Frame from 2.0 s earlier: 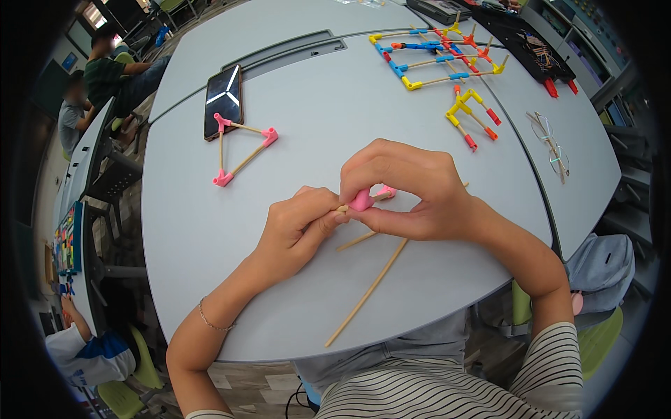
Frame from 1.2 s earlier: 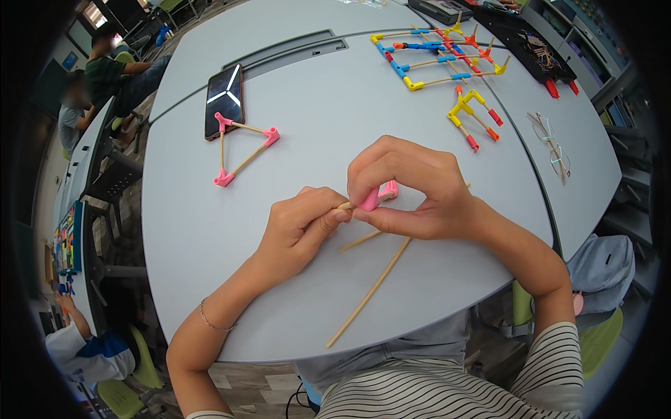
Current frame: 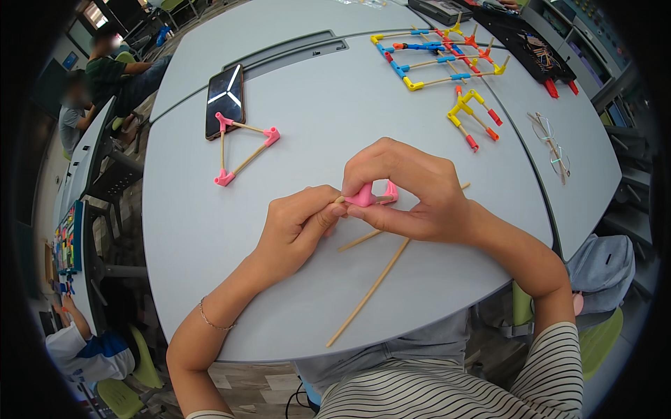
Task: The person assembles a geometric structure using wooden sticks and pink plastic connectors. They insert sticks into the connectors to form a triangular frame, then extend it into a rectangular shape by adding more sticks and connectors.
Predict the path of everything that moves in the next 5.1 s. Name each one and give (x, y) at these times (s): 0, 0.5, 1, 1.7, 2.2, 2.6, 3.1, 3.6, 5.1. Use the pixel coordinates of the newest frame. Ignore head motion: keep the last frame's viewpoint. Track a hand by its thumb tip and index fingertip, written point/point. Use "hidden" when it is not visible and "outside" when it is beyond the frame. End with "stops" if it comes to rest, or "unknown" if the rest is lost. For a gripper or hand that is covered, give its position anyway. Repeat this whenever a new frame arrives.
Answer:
stick triangle with pink connectors: (362, 197) (360, 198) (359, 197) (356, 198) (356, 210) (355, 193) (356, 196) (358, 211) (343, 167)
left hand: (341, 203)/(346, 209) (340, 201)/(342, 212) (340, 201)/(341, 213) (338, 209)/(346, 211) (332, 207)/(341, 200) (338, 205)/(340, 214) (342, 207)/(340, 222) (345, 222)/(353, 218) (330, 209)/(325, 200)
right hand: (355, 208)/(354, 190) (350, 208)/(354, 193) (350, 208)/(354, 190) (354, 215)/(338, 188) (352, 215)/(336, 199) (350, 207)/(330, 172) (343, 213)/(343, 181) (337, 231)/(340, 192) (373, 190)/(380, 185)

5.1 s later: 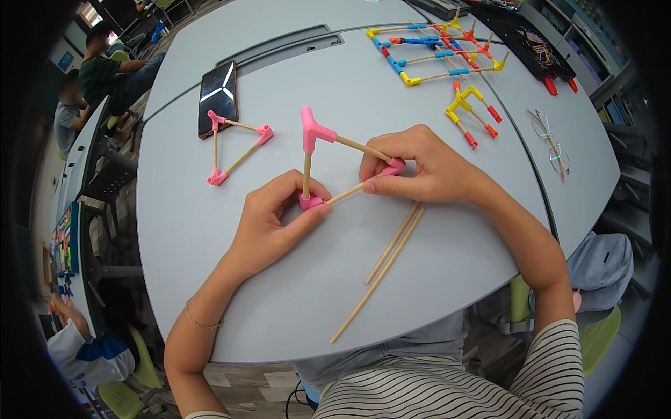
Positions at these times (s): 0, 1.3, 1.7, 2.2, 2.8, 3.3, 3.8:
stick triangle with pink connectors: (338, 166) (333, 160) (344, 131) (332, 152) (330, 164) (339, 176) (371, 187)
left hand: (325, 209)/(320, 200) (325, 202)/(318, 203) (312, 187)/(319, 182) (309, 184)/(317, 189) (302, 185)/(310, 199) (318, 199)/(320, 208) (343, 212)/(341, 208)
right hand: (369, 189)/(376, 183) (366, 185)/(374, 180) (374, 165)/(382, 162) (360, 183)/(368, 181) (351, 198)/(358, 192) (347, 213)/(356, 196) (349, 205)/(341, 197)

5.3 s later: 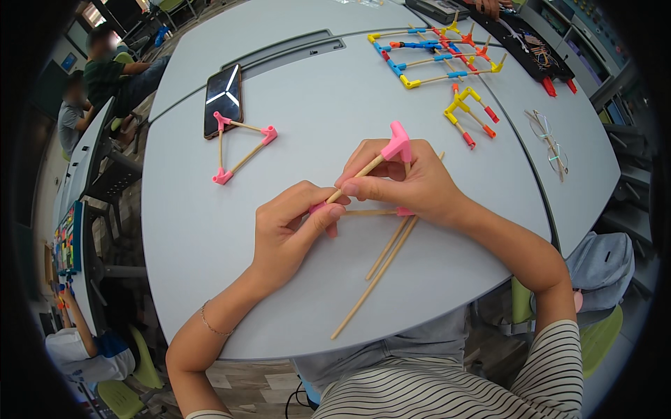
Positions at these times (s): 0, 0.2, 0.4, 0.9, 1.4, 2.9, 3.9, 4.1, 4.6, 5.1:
stick triangle with pink connectors: (372, 183) (371, 186) (372, 190) (380, 178) (379, 185) (361, 166) (367, 145) (368, 139) (376, 151) (387, 147)
stick triangle with pink connectors: (237, 145) (237, 145) (237, 145) (237, 145) (237, 145) (237, 145) (251, 136) (276, 146) (317, 180) (332, 175)
left hand: (338, 211)/(347, 196) (339, 213)/(347, 197) (340, 216)/(346, 205) (348, 214)/(352, 182) (346, 219)/(350, 190) (255, 164)/(211, 124) (252, 166)/(249, 155) (271, 178)/(264, 177) (333, 235)/(321, 214) (328, 226)/(330, 208)
right hand: (349, 191)/(344, 188) (346, 192)/(341, 192) (344, 203)/(343, 201) (354, 173)/(351, 175) (352, 184)/(353, 188) (363, 149)/(366, 170) (376, 137)/(380, 126) (379, 130)/(383, 117) (382, 134)/(382, 122) (381, 121)/(383, 103)

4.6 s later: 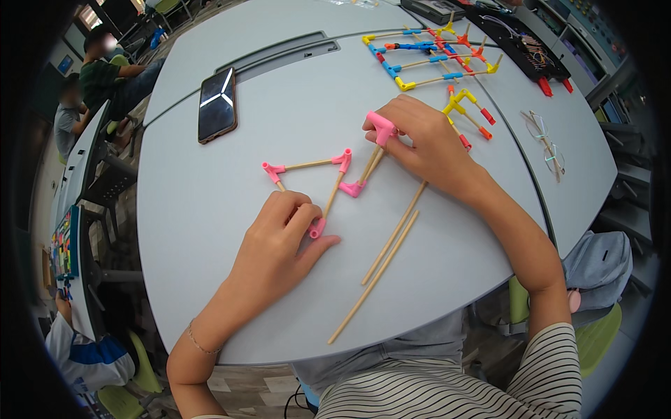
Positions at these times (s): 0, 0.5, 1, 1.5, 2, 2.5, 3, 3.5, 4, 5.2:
stick triangle with pink connectors: (370, 154) (382, 150) (380, 150) (380, 152) (374, 158) (393, 161) (388, 158) (387, 159) (387, 159) (376, 164)
stick triangle with pink connectors: (311, 184) (326, 179) (323, 172) (320, 166) (310, 177) (298, 211) (317, 191) (283, 207) (287, 220) (292, 210)
left hand: (328, 239)/(316, 219) (323, 231)/(324, 212) (320, 227)/(310, 202) (298, 203)/(296, 186) (297, 210)/(300, 192) (277, 197)/(282, 180) (279, 195)/(292, 180) (248, 183)/(265, 180) (271, 206)/(279, 195) (292, 199)/(293, 173)
right hand: (377, 137)/(376, 125) (375, 125)/(378, 106) (377, 124)/(376, 105) (378, 126)/(373, 106) (369, 136)/(361, 115) (376, 133)/(367, 91) (383, 132)/(360, 97) (383, 135)/(359, 100) (385, 136)/(360, 101) (381, 139)/(356, 111)

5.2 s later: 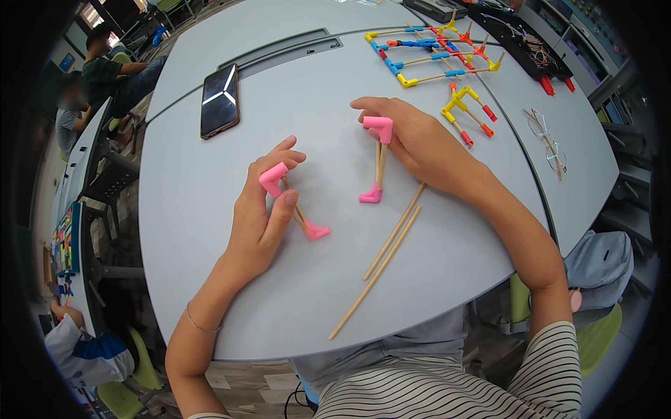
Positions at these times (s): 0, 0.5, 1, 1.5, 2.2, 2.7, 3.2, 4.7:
stick triangle with pink connectors: (294, 199) (293, 194) (292, 191) (294, 189) (291, 189) (292, 186) (288, 188) (257, 191)
long wooden stick: (379, 273) (379, 273) (379, 273) (379, 273) (379, 273) (379, 273) (374, 269) (331, 247)
left hand: (294, 188)/(295, 162) (290, 184)/(295, 153) (302, 190)/(293, 145) (312, 198)/(293, 144) (297, 193)/(292, 147) (310, 201)/(286, 140) (300, 194)/(293, 148) (230, 162)/(261, 154)
right hand: (383, 131)/(358, 103) (387, 128)/(366, 96) (370, 142)/(353, 107) (372, 145)/(354, 112) (422, 168)/(435, 169) (366, 245)/(376, 244) (360, 292)/(367, 277) (343, 255)/(350, 246)

